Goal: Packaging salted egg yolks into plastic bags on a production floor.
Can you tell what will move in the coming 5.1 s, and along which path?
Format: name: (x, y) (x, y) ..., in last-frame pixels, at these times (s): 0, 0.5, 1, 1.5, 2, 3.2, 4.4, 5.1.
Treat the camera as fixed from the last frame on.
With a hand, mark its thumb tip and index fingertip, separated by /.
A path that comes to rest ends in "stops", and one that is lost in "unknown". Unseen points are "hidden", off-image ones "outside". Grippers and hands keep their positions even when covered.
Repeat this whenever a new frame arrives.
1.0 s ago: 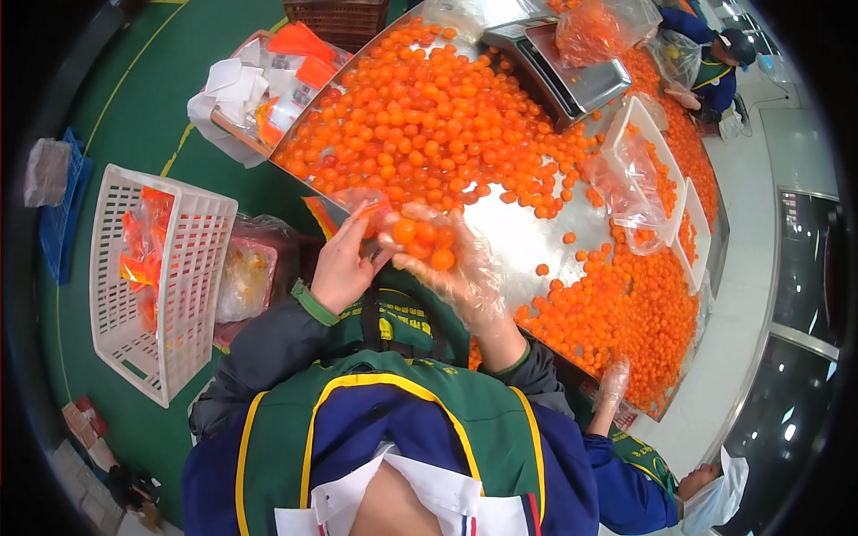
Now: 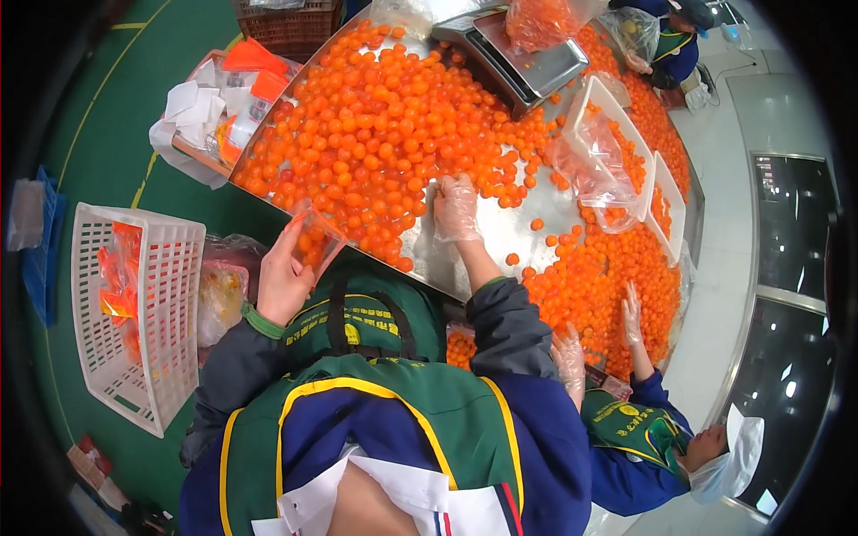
small clear plastic bag with orange print: (314, 241) (323, 243) (332, 237) (334, 238) (334, 242) (327, 241) (328, 237) (315, 238)
handful of orange egg yolks: hidden (412, 201) (398, 224) (405, 227) hidden hidden hidden hidden
left hand: (301, 269)/(301, 217) (308, 271)/(307, 222) (322, 265)/(324, 218) (325, 267)/(331, 222) (320, 270)/(321, 223) (316, 270)/(314, 221) (315, 267)/(313, 219) (302, 268)/(302, 226)
right hand: (438, 194)/(437, 187) (412, 203)/(407, 192) (436, 198)/(397, 188) (416, 217)/(405, 200) (478, 197)/(483, 191) (428, 203)/(415, 204) (456, 176)/(424, 164) (402, 202)/(367, 198)

